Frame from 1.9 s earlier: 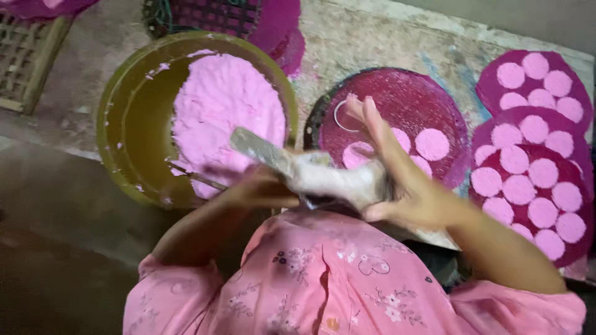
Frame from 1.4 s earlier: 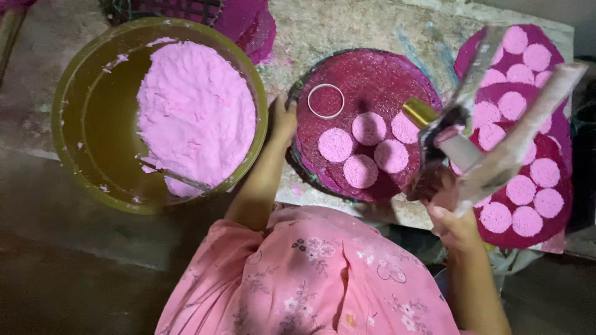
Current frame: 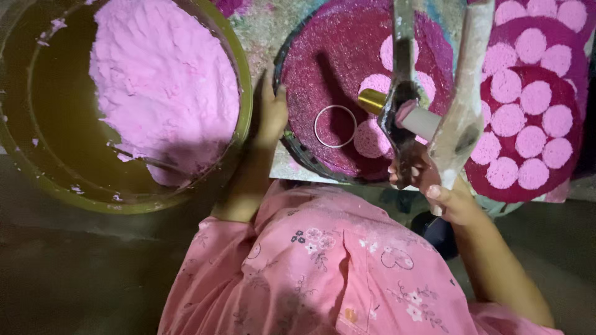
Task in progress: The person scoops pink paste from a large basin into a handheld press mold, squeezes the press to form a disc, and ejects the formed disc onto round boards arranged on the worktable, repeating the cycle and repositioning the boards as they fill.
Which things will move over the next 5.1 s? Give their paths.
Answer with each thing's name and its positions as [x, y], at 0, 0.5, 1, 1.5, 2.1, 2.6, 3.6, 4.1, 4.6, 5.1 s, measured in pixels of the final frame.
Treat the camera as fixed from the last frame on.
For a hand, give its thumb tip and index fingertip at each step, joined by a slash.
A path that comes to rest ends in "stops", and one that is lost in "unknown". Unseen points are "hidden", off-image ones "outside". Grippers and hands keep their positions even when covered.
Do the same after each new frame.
two-handled press mold with brass barrel: [424, 121] [385, 145] [409, 143] [376, 125] [388, 114] [390, 117] [474, 138] [490, 148] [489, 149] [495, 147]
thin white ring: [335, 127] [344, 131] [354, 138] [354, 138] [354, 138] [354, 138] [351, 136] stops
left hand: [286, 83]/[271, 55] [303, 64]/[341, 39] [333, 87]/[355, 61] [296, 55]/[308, 54] [321, 34]/[331, 42] [321, 50]/[336, 51] [334, 125]/[351, 115] [333, 132]/[333, 128] [325, 141]/[342, 135] [343, 165]/[345, 103]
right hand: [431, 189]/[407, 145] [443, 187]/[392, 174] [471, 165]/[437, 178] [417, 152]/[403, 178] [418, 142]/[414, 159] [420, 142]/[418, 168] [492, 202]/[454, 162] [495, 206]/[463, 187] [492, 210]/[460, 186] [498, 208]/[467, 176]

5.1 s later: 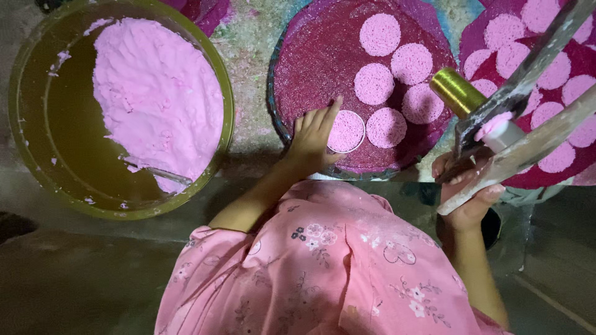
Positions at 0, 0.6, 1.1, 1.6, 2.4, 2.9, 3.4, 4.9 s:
two-handled press mold with brass barrel: [498, 130] [497, 128] [463, 115] [359, 74] [342, 61] [355, 60] [334, 56] [456, 96]
thin white ring: [344, 131] [330, 94] stops
left hand: [344, 160]/[337, 98] [335, 121]/[313, 61] [331, 87]/[317, 51] [261, 15]/[288, 26] [252, 10]/[272, 24] [271, 16]/[287, 27] outside/[270, 9] [319, 117]/[311, 68]
right hand: [503, 196]/[470, 163] [499, 188]/[469, 154] [476, 173]/[441, 142] [401, 86]/[415, 124] [368, 76]/[381, 71] [378, 72]/[393, 81] [365, 72]/[372, 74] [469, 136]/[436, 128]

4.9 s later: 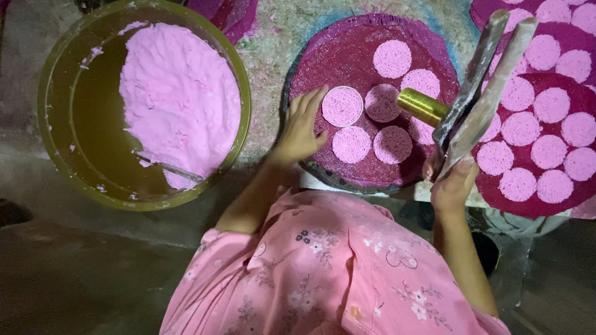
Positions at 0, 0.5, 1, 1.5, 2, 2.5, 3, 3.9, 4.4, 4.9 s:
two-handled press mold with brass barrel: [461, 121] [470, 127] [470, 128] [468, 124] [471, 124] [480, 132] [479, 124] [252, 240] [164, 181] [125, 124]
thin white ring: [342, 106] [341, 107] [341, 107] [341, 107] [342, 107] [350, 54] stops
flat metal spatula: [168, 167] [168, 167] [168, 167] [168, 167] [168, 167] [168, 167] [168, 167] [168, 167] [170, 156] [172, 146]
left hand: [327, 131]/[324, 84] [337, 132]/[339, 75] [335, 130]/[327, 80] [319, 141]/[320, 110] [337, 131]/[344, 74] [339, 84]/[348, 48] [308, 130]/[325, 111] [236, 234]/[258, 215] [143, 216]/[158, 201] [152, 142]/[144, 135]
right hand: [472, 159]/[440, 150] [476, 166]/[444, 155] [476, 165]/[442, 156] [476, 162]/[441, 154] [477, 163]/[444, 149] [481, 170]/[450, 158] [482, 161]/[451, 152] [288, 238]/[278, 214] [250, 118]/[226, 108] [204, 159]/[208, 152]

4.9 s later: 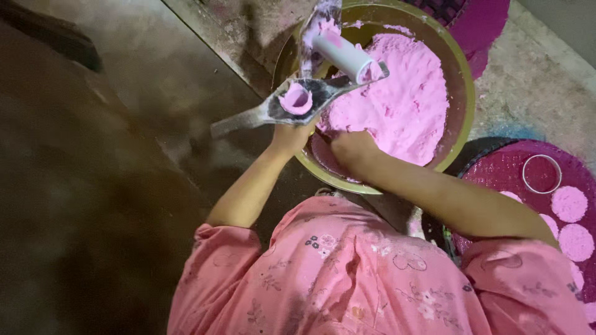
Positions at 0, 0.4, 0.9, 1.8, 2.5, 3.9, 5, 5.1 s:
two-handled press mold with brass barrel: [312, 84] [306, 89] [322, 81] [343, 71] [348, 63] [350, 78] [417, 143] [431, 149]
flat metal spatula: [330, 127] [331, 122] [408, 156] [381, 73] [371, 121] [350, 76] hidden hidden
left hand: [317, 112]/[316, 101] [316, 113]/[314, 109] [329, 92]/[309, 57] [347, 96]/[344, 75] [344, 82]/[331, 38] [348, 90]/[339, 57] [390, 173]/[399, 167] [393, 182]/[404, 167]
right hand: [331, 152]/[334, 148] [351, 136]/[351, 133] [436, 169]/[423, 162] [428, 119]/[414, 85] [409, 144]/[403, 126] [391, 131]/[380, 97] [541, 106]/[460, 71] [571, 131]/[516, 78]

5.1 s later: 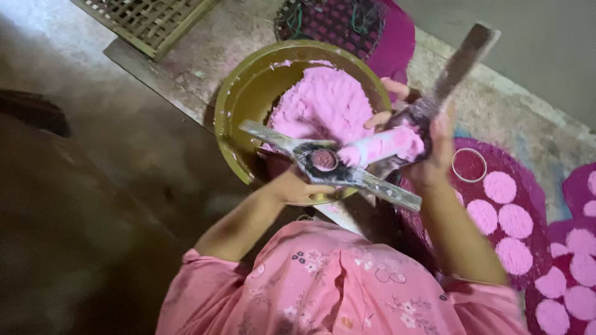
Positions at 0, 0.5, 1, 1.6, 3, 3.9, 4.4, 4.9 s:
two-handled press mold with brass barrel: [359, 156] [381, 223] [537, 255] [557, 264] [472, 240] [451, 212] [463, 211] [456, 220]
thin white ring: [468, 165] [468, 165] [468, 165] [413, 190] [429, 218] stops
round board with magenta mesh mat: [470, 216] [470, 216] [455, 212] [444, 218] [476, 215] stops
left hand: [339, 193]/[346, 177] [364, 243]/[387, 222] [435, 165]/[442, 134] [374, 221]/[368, 197] [416, 175]/[422, 153] [404, 130]/[417, 135] [420, 129]/[435, 140] [417, 144]/[426, 149]
right hand: [444, 122]/[404, 88] [397, 242]/[402, 211] [491, 303]/[502, 257] [511, 306]/[512, 267] [515, 301]/[452, 266] [484, 239]/[456, 269] [485, 241]/[474, 257] [480, 244]/[466, 273]

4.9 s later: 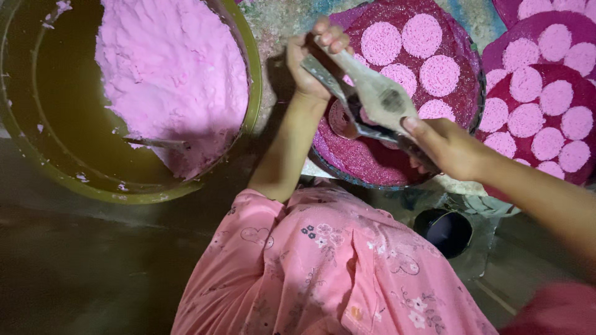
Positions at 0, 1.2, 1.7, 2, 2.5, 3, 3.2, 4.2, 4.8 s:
two-handled press mold with brass barrel: [380, 104] [467, 111] [484, 136] [472, 129] [424, 87] [355, 97] [344, 100] [351, 88] [349, 72]
thin white ring: [349, 118] [348, 114] [363, 155] [364, 152] [332, 110] [331, 120] stops
round board with magenta mesh mat: [393, 93] [393, 93] [393, 93] [387, 99] [386, 81] [388, 90] stops
left hand: [306, 30]/[318, 33] [355, 135]/[329, 78] [359, 178]/[358, 126] [329, 143]/[292, 107] [311, 58]/[305, 29] [248, 42]/[283, 55] [244, 50]/[271, 63] [263, 42]/[284, 55] [262, 23]/[294, 30]
right hand: [409, 119]/[408, 150] [482, 166]/[445, 136] [494, 191]/[461, 155] [486, 186]/[452, 149] [458, 123]/[419, 117] [390, 99]/[403, 136] [374, 105]/[389, 129] [376, 96]/[386, 104] [383, 82]/[389, 100]

